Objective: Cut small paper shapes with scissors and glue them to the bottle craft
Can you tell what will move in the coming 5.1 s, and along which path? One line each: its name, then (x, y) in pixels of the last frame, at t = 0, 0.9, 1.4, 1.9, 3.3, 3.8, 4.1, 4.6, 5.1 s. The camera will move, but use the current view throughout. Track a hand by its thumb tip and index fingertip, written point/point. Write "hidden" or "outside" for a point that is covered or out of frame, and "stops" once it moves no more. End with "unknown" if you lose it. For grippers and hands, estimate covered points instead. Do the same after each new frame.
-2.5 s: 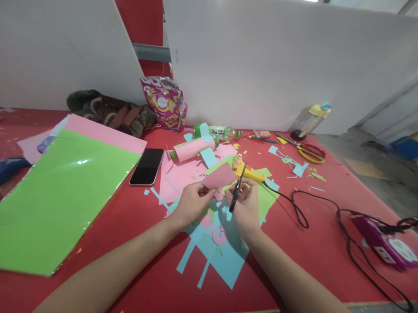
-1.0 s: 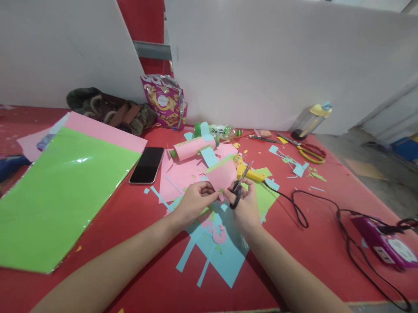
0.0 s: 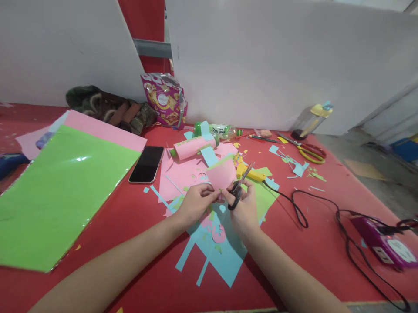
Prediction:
black-handled scissors: (238, 188) (217, 198) (218, 197) (219, 198) (215, 200) stops
pink paper piece: (221, 175) (206, 154) (215, 164) (215, 163) (213, 171) (214, 174) (215, 178) (216, 176) (219, 181)
left hand: (223, 191)/(218, 197) (204, 171)/(201, 176) (207, 181)/(205, 185) (208, 181)/(204, 186) (196, 184)/(193, 188) (193, 184)/(192, 187) (193, 182)/(193, 183) (194, 175)/(191, 178) (199, 178)/(194, 184)
right hand: (224, 190)/(240, 183) (208, 202)/(217, 192) (212, 200)/(218, 192) (211, 200)/(218, 191) (207, 207)/(215, 195) (206, 209)/(215, 197) (207, 210)/(218, 200) (207, 208)/(221, 199) (206, 210)/(216, 211)

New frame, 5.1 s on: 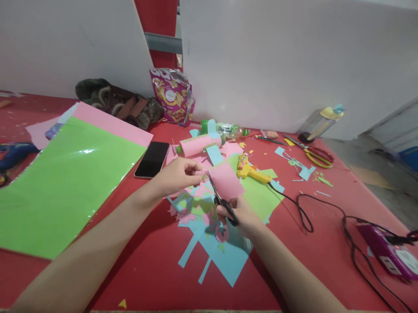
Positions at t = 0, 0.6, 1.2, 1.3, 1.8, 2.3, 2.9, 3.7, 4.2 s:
black-handled scissors: (220, 201) (221, 200) (226, 191) (230, 191) (238, 189) (236, 189) (235, 190) (236, 190) (227, 192)
tiny pink paper cutout: hidden (204, 175) (206, 174) (209, 178) (218, 189) (220, 191) (221, 192) (222, 192) (212, 177)
left hand: (206, 177)/(201, 182) (206, 178)/(201, 183) (208, 178)/(203, 184) (210, 181)/(205, 185) (217, 188)/(213, 195) (218, 188)/(214, 197) (220, 192)/(217, 202) (220, 193)/(214, 203) (211, 176)/(205, 186)
right hand: (212, 209)/(221, 210) (214, 207)/(220, 207) (229, 196)/(224, 190) (233, 194)/(228, 189) (223, 193)/(239, 182) (222, 192)/(237, 183) (220, 194)/(236, 183) (223, 192)/(236, 184) (223, 189)/(225, 186)

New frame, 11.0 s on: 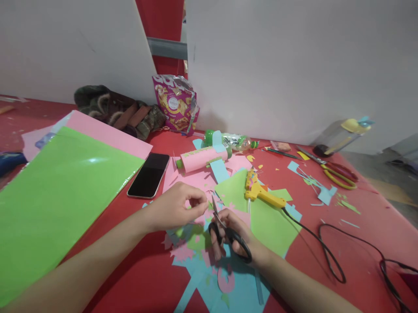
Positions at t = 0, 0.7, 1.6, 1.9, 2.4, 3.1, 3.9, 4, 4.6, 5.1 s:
left hand: (205, 205)/(197, 215) (203, 204)/(194, 215) (203, 205)/(193, 215) (203, 205)/(192, 214) (211, 203)/(202, 216) (212, 202)/(204, 215) (211, 205)/(204, 215) (211, 204)/(205, 216) (217, 202)/(210, 220) (218, 203)/(212, 222)
right hand: (240, 247)/(219, 226) (237, 250)/(218, 226) (236, 249)/(217, 226) (236, 248)/(217, 226) (238, 243)/(221, 222) (240, 240)/(222, 223) (241, 237)/(223, 222) (241, 237)/(223, 222) (237, 235)/(221, 222) (233, 237)/(221, 222)

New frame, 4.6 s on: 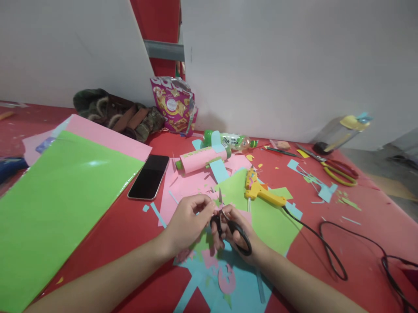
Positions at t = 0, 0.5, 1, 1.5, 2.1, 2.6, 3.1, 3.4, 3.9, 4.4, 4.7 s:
black-handled scissors: (224, 222) (223, 223) (223, 223) (223, 223) (222, 223) (223, 222) (225, 218) (235, 212) (232, 215) (238, 208) (238, 207)
tiny pink paper cutout: (216, 206) (216, 206) (216, 206) (216, 207) (216, 206) (216, 206) (213, 205) (217, 214) (219, 222) (220, 212) (222, 211)
left hand: (216, 202)/(210, 220) (218, 203)/(212, 222) (217, 202)/(212, 220) (216, 203)/(208, 220) (216, 202)/(209, 220) (215, 201)/(209, 218) (212, 201)/(205, 215) (214, 215)/(206, 225) (216, 225)/(205, 233) (218, 211)/(215, 222) (222, 212)/(213, 226)
right hand: (238, 234)/(222, 222) (234, 236)/(222, 222) (230, 237)/(220, 224) (229, 236)/(220, 223) (227, 237)/(220, 223) (228, 237)/(223, 220) (227, 228)/(225, 215) (239, 221)/(230, 205) (218, 223)/(228, 207) (224, 213)/(236, 204) (226, 213)/(237, 203)

